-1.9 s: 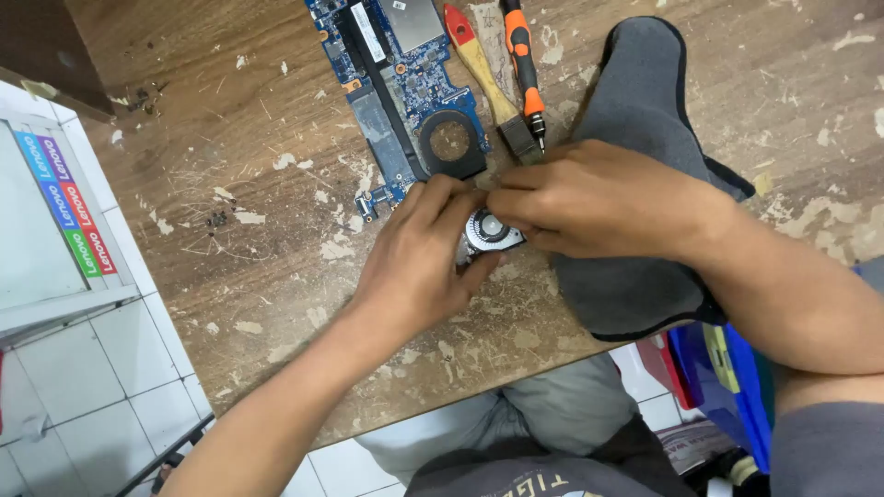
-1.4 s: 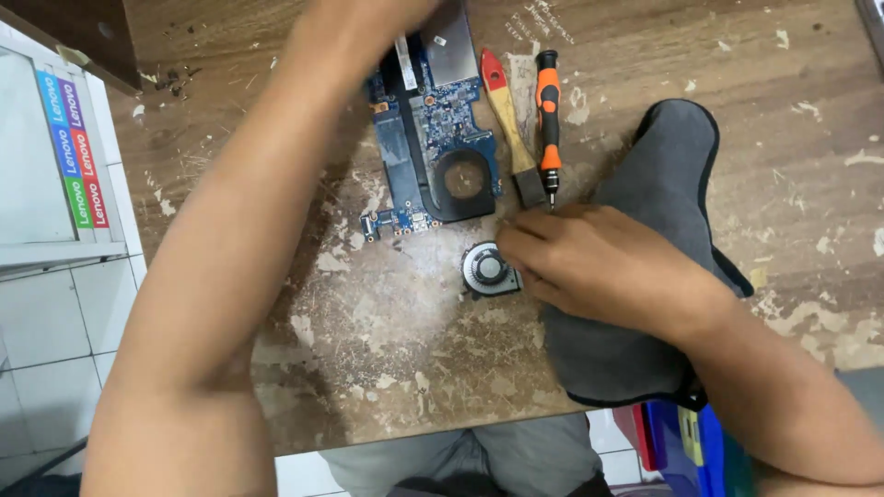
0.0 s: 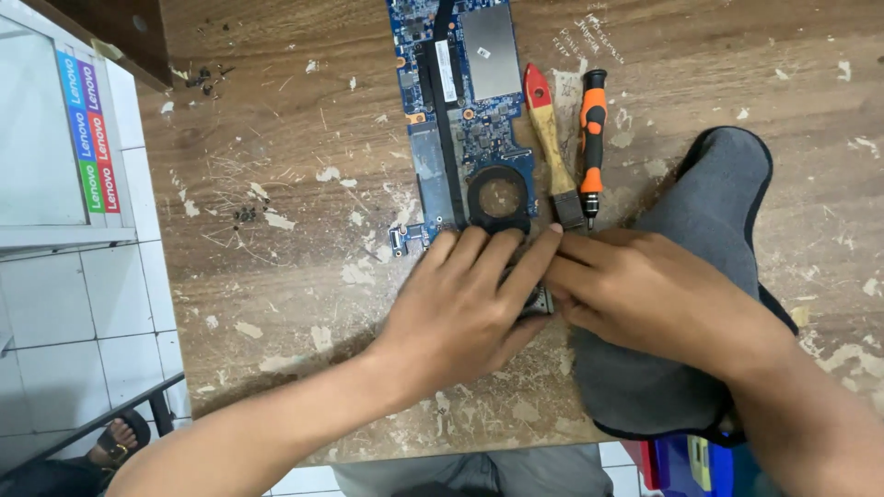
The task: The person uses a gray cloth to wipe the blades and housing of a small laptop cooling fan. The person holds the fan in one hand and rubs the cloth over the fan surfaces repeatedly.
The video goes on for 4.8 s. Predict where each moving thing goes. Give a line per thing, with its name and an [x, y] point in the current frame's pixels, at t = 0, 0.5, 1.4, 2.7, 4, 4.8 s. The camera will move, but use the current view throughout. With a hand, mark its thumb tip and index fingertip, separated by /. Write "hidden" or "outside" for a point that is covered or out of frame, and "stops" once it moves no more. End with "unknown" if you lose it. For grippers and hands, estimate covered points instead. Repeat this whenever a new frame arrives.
small laptop cooling fan: [536, 297] [517, 283] [526, 284] [526, 293] [525, 270] [523, 288]
gray cloth with black trim: [684, 279] [674, 287] [656, 291] [645, 290] [667, 285] [645, 287]
left hand: [553, 320]/[548, 229] [542, 306]/[551, 239] [545, 299]/[534, 281] [545, 312]/[544, 296] [542, 284]/[528, 266] [549, 306]/[543, 290]
right hand: [570, 298]/[568, 288] [577, 288]/[571, 266] [557, 280]/[572, 275] [549, 292]/[581, 284] [580, 282]/[579, 279] [543, 277]/[566, 274]

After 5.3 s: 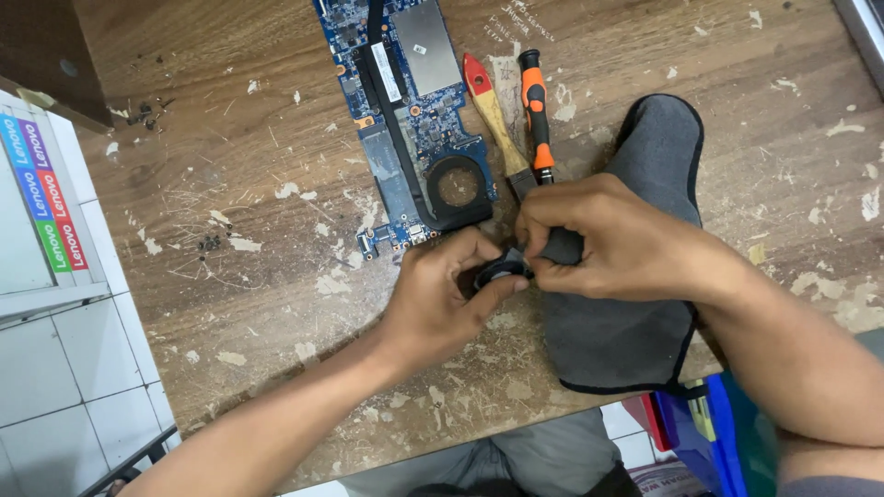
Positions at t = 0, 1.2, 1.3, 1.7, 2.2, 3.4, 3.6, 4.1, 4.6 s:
gray cloth with black trim: [626, 251] [623, 259] [623, 260] [641, 268] [609, 270] [595, 281] [593, 281] [605, 281] [606, 281]
left hand: [526, 286]/[515, 265] [522, 280]/[513, 264] [524, 281]/[511, 261] [512, 266]/[501, 243] [512, 274]/[506, 248] [514, 274]/[502, 261] stops
right hand: [539, 265]/[542, 260] [537, 261]/[534, 261] [540, 265]/[539, 263] [567, 263]/[563, 254] [531, 252]/[544, 249] [514, 249]/[526, 249] [518, 248]/[527, 248] [529, 253]/[532, 254] [535, 255]/[536, 257]

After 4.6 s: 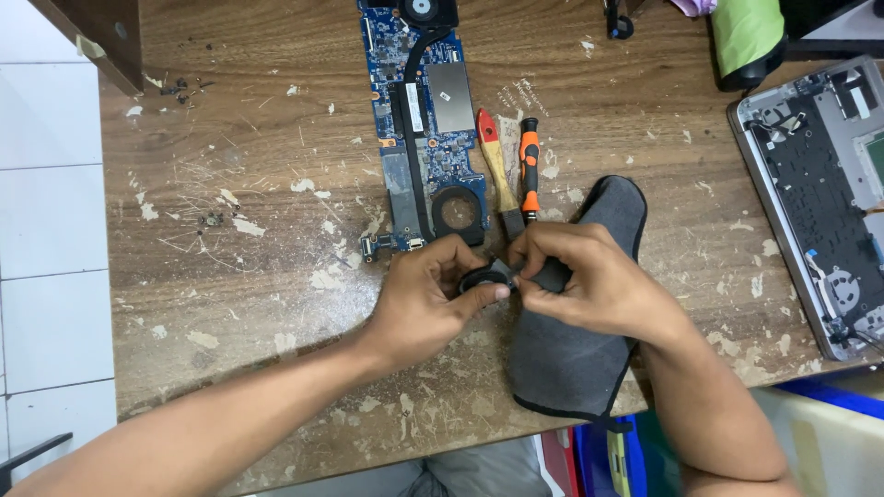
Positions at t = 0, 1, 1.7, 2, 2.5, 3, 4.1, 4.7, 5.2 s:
small laptop cooling fan: [486, 279] [485, 271] [486, 274] [486, 275] [484, 279] [483, 278] [480, 265] [474, 258] [461, 249]
left hand: [499, 290]/[485, 279] [499, 280]/[486, 264] [499, 286]/[497, 266] [501, 288]/[499, 268] [501, 287]/[497, 270] [507, 286]/[494, 264] [502, 273]/[490, 251] [492, 261]/[479, 248] [468, 241]/[478, 240]
right hand: [520, 279]/[522, 279] [535, 256]/[551, 250] [523, 258]/[538, 253] [521, 261]/[534, 254] [508, 267]/[517, 267] [510, 265]/[513, 265] [517, 272]/[516, 266] [525, 270]/[520, 250] [522, 271]/[524, 249]

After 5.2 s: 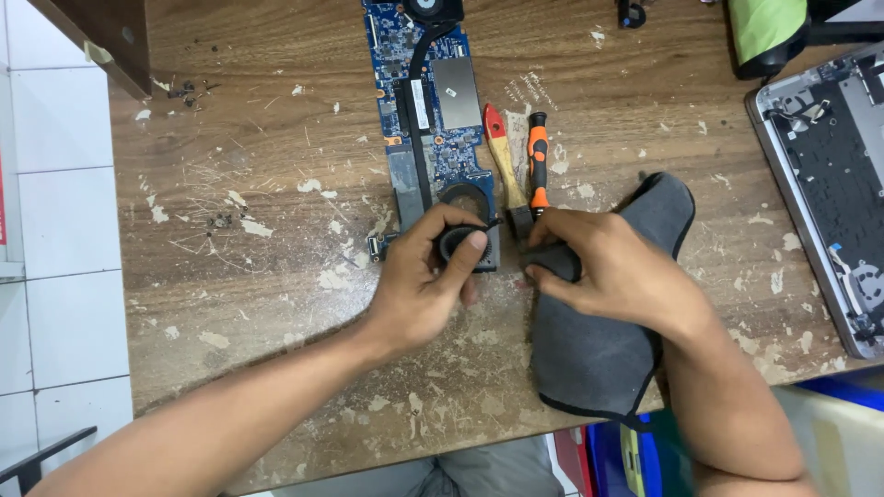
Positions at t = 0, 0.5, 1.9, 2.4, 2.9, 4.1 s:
small laptop cooling fan: [468, 247] [465, 243] [460, 256] stops
gray cloth with black trim: [605, 304] [606, 305] [585, 295] stops
left hand: [475, 240]/[485, 238] [473, 238]/[480, 224] [492, 256]/[472, 244] [503, 265]/[473, 247] [499, 264]/[470, 248] [485, 255]/[470, 260]
right hand: [530, 269]/[532, 246] [534, 273]/[537, 247] [543, 251]/[534, 235] [536, 254]/[530, 239] [529, 253]/[525, 236] [525, 258]/[522, 237]

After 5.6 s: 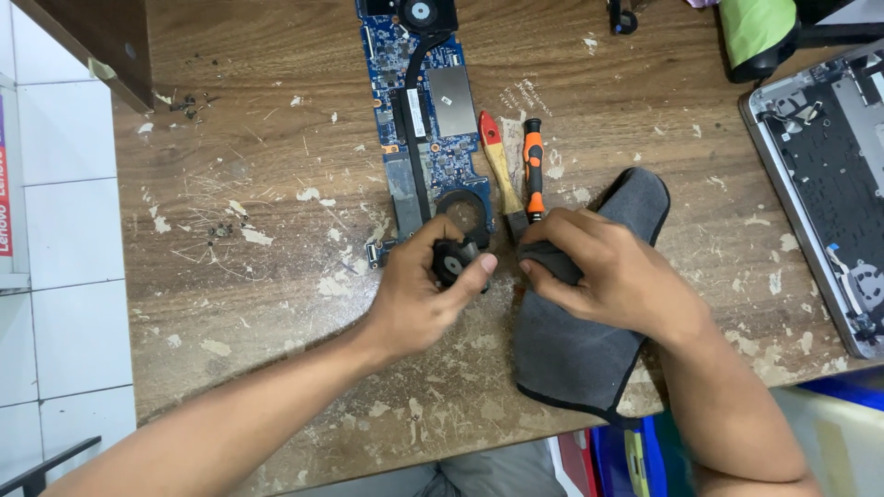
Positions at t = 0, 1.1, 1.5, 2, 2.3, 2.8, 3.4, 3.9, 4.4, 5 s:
small laptop cooling fan: [456, 262] [486, 252] [504, 267] [493, 273] [487, 271] [489, 273] [489, 269] [489, 268] [488, 260] [489, 257]
gray cloth with black trim: [591, 300] [593, 294] [602, 293] [607, 287] [587, 292] [585, 296] [581, 294] [583, 298] [586, 290] [575, 282]
left hand: [486, 258]/[471, 264] [463, 247]/[501, 241] [515, 299]/[509, 235] [506, 312]/[504, 243] [505, 301]/[506, 235] [509, 308]/[514, 241] [501, 296]/[507, 236] [498, 292]/[512, 232] [491, 290]/[511, 231] [502, 285]/[504, 225]
right hand: [518, 266]/[516, 243] [526, 273]/[525, 243] [533, 270]/[527, 242] [521, 271]/[536, 255] [507, 277]/[506, 264] [507, 292]/[510, 281] [504, 275]/[506, 269] [508, 249]/[512, 243] [510, 266]/[512, 265] [525, 244]/[521, 236]

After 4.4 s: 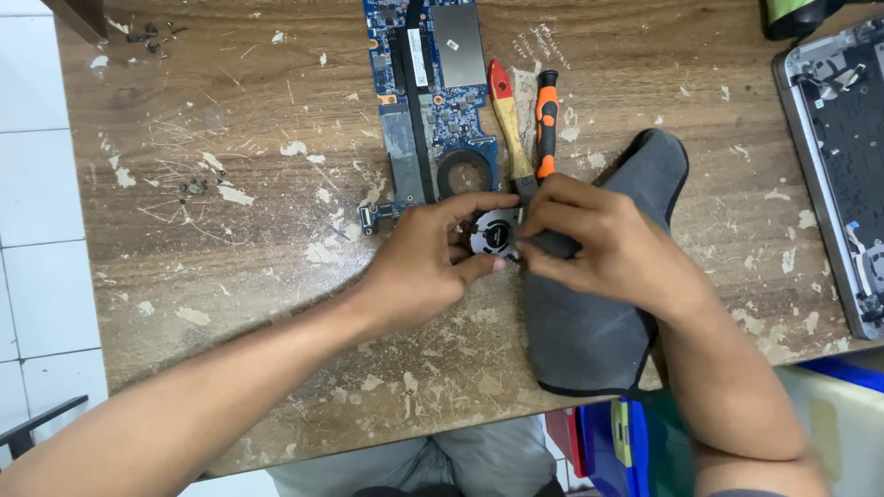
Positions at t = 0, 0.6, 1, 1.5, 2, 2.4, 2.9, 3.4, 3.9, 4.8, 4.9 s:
small laptop cooling fan: [495, 233] [496, 229] [495, 228] [497, 229] [498, 226] [505, 233] [505, 236] [509, 242] [513, 255] [513, 254] [520, 268]
left hand: [497, 266]/[521, 202] [509, 260]/[514, 195] [507, 259]/[509, 198] [512, 265]/[514, 197] [512, 268]/[515, 197] [516, 274]/[520, 198] [515, 272]/[525, 201] [518, 279]/[528, 209] [522, 293]/[533, 228] [525, 294]/[533, 227] [532, 305]/[540, 239]
right hand: [518, 240]/[520, 239] [537, 217]/[533, 208] [535, 259]/[526, 253] [539, 245]/[532, 232] [539, 247]/[530, 235] [550, 254]/[539, 249] [546, 263]/[535, 254] [546, 250]/[541, 240] [552, 236]/[548, 230] [560, 256]/[551, 249] [567, 208]/[564, 199]

